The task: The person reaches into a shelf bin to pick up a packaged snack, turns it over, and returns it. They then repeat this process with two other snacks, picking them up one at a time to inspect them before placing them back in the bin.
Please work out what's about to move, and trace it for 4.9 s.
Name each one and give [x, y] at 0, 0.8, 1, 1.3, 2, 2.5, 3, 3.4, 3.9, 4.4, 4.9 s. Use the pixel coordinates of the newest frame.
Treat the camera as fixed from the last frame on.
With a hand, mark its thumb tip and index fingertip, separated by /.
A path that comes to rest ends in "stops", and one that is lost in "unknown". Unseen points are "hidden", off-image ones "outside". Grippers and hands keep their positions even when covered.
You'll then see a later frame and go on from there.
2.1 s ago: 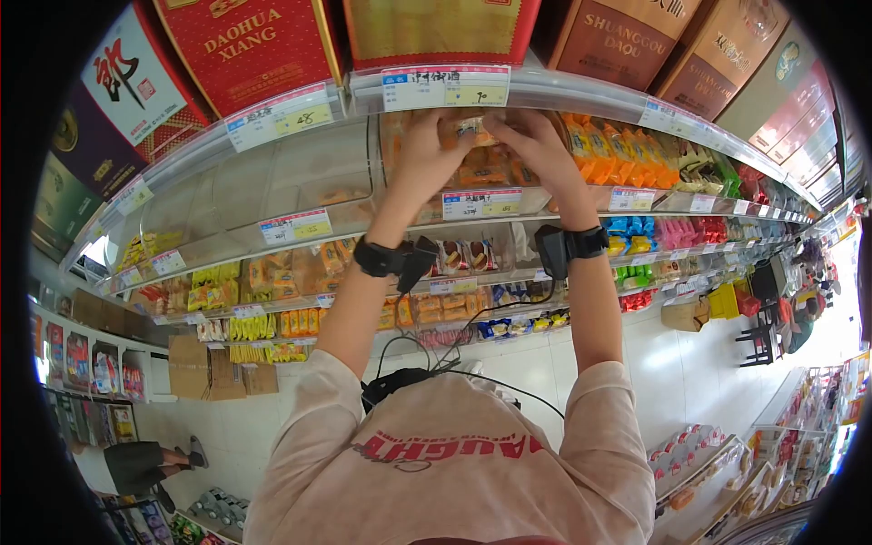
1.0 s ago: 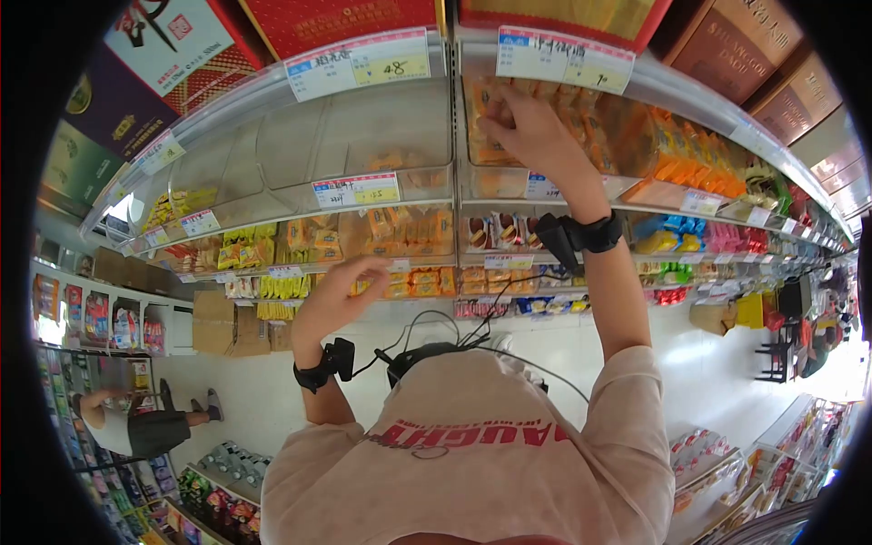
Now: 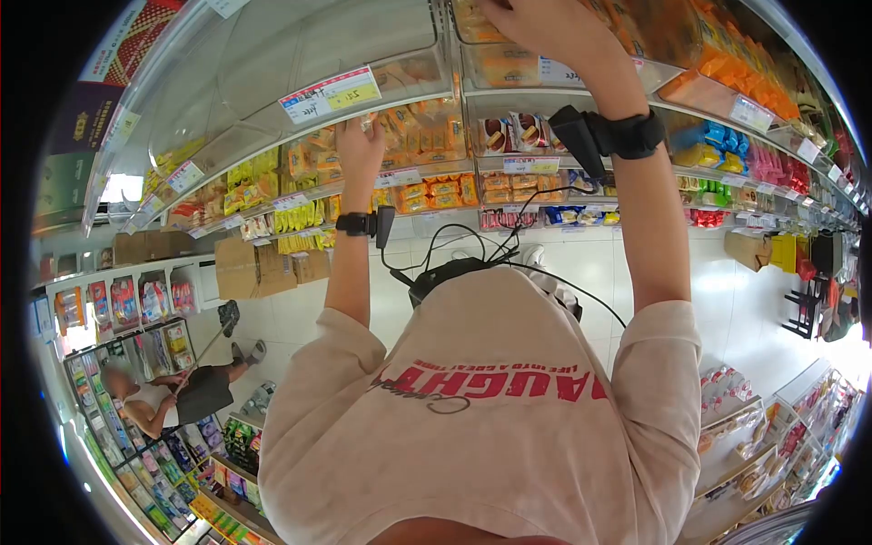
orange snack packet: hidden hidden hidden [402, 115] [384, 194] [342, 190] [339, 165] [402, 142] [473, 145] [485, 162] [476, 149]
orange snack packet: hidden hidden hidden hidden hidden hidden [411, 130] [474, 143] [519, 169] [511, 178] [491, 180]
left hand: [378, 120]/[364, 110] [415, 108]/[405, 84] [426, 112]/[412, 89] [421, 116]/[404, 103] [367, 166]/[373, 174] [342, 191]/[334, 175] [348, 199]/[336, 170] [396, 180]/[398, 147] [463, 170]/[467, 129] [465, 188]/[484, 149] [465, 214]/[463, 155]
right hand: outside outside [486, 0]/outside [485, 0]/outside [413, 139]/[392, 127] [430, 140]/[407, 132] [425, 142]/[423, 116] [474, 162]/[490, 142] [523, 191]/[534, 145] [521, 191]/[520, 156] [505, 200]/[505, 147]

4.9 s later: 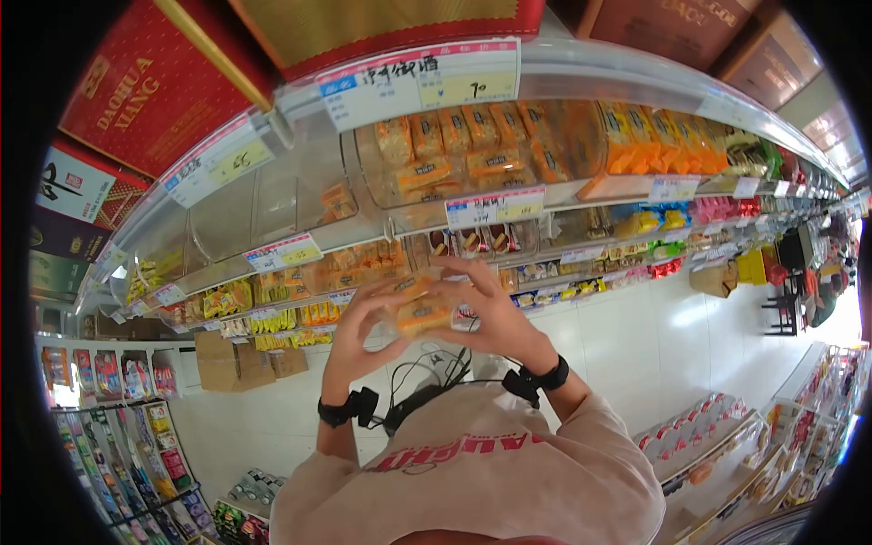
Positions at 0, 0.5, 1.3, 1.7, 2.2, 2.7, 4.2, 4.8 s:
orange snack packet: [409, 289] [398, 301] [434, 291] [443, 283] hidden hidden hidden hidden
orange snack packet: [424, 315] [412, 333] [424, 317] [429, 312] hidden hidden hidden hidden
left hand: [407, 341]/[399, 294] [392, 358]/[362, 283] [388, 311]/[387, 237] [394, 312]/[390, 228] [449, 165]/[450, 118] [479, 128]/[451, 118] [491, 263]/[494, 243] [380, 255]/[372, 248]
right hand: [436, 331]/[429, 290] [434, 352]/[413, 294] [425, 373]/[431, 288] [437, 338]/[448, 255] [460, 123]/[489, 91] [443, 142]/[451, 101] [441, 130]/[462, 115] [415, 125]/[459, 116]

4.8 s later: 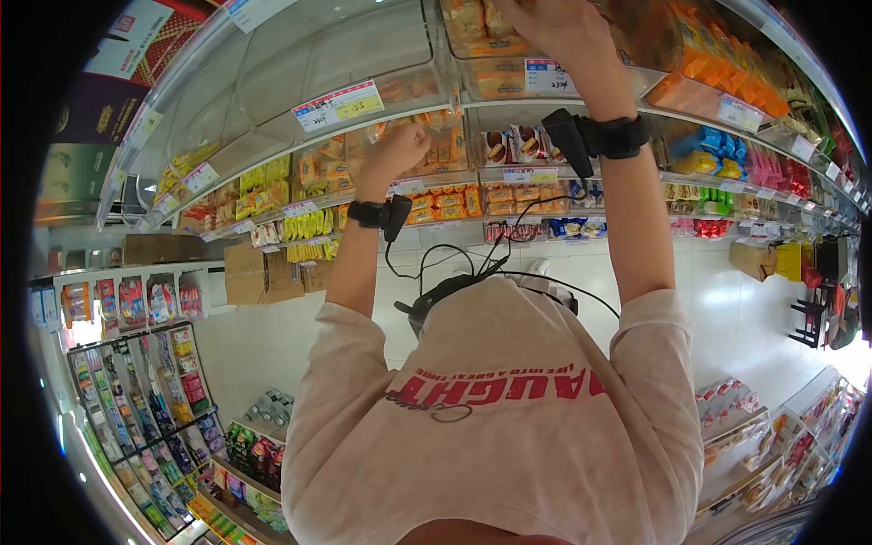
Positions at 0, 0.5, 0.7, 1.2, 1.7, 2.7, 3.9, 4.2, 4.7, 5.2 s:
orange snack packet: hidden hidden hidden [383, 168] [340, 195] [358, 188] [347, 210] [349, 214] [342, 214] [380, 193]
orange snack packet: hidden hidden hidden hidden hidden [409, 156] [415, 126] [414, 131] [412, 144] [410, 160]
left hand: [434, 145]/[425, 140] [460, 166]/[444, 155] [457, 169]/[438, 163] [392, 170]/[382, 158] [315, 191]/[337, 183] [350, 195]/[349, 181] [326, 213]/[335, 200] [323, 219]/[333, 207] [319, 217]/[331, 207] [361, 186]/[369, 175]
right hand: outside outside outside [454, 28]/[464, 26] [423, 125]/[408, 104] [394, 129]/[410, 142] [418, 133]/[406, 112] [437, 133]/[419, 119] [399, 126]/[402, 110] [420, 158]/[415, 128]

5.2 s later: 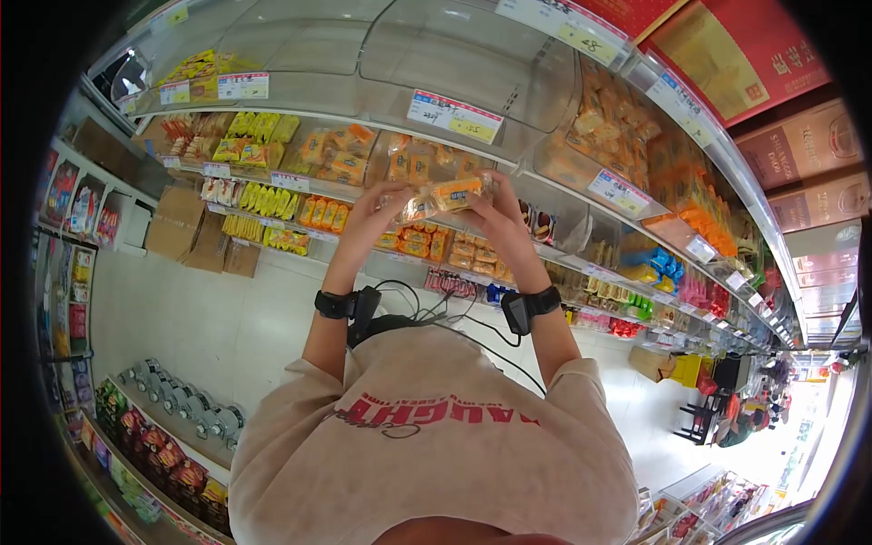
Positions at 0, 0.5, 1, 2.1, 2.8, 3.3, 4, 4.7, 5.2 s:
orange snack packet: [416, 207] [438, 215] [458, 244] [530, 264] [657, 206] [649, 134] hidden hidden hidden
orange snack packet: [461, 192] [477, 218] [472, 228] [544, 234] [680, 205] [665, 137] hidden hidden hidden
left hand: [407, 193]/[408, 185] [425, 201]/[426, 197] [440, 202]/[451, 198] [501, 283]/[532, 167] [645, 184]/[646, 141] [628, 160]/[616, 130] [627, 164]/[616, 135] [625, 161]/[623, 133] [622, 161]/[617, 137]
right hand: [475, 196]/[475, 168] [475, 224]/[483, 189] [462, 247]/[466, 214] [531, 294]/[566, 191] [655, 225]/[691, 178] [643, 140]/[680, 131] [610, 143]/[640, 119] [616, 152]/[629, 129] [634, 138]/[649, 133]

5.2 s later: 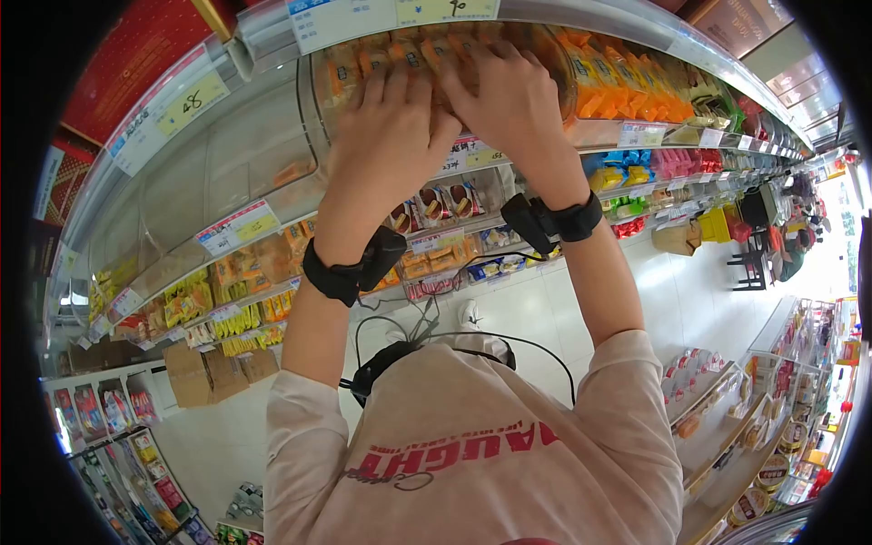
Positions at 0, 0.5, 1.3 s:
left hand: [442, 111]/[420, 85] [435, 190]/[440, 174] [334, 244]/[334, 228]
right hand: [444, 68]/[468, 43] [438, 74]/[456, 46] [437, 78]/[443, 51]

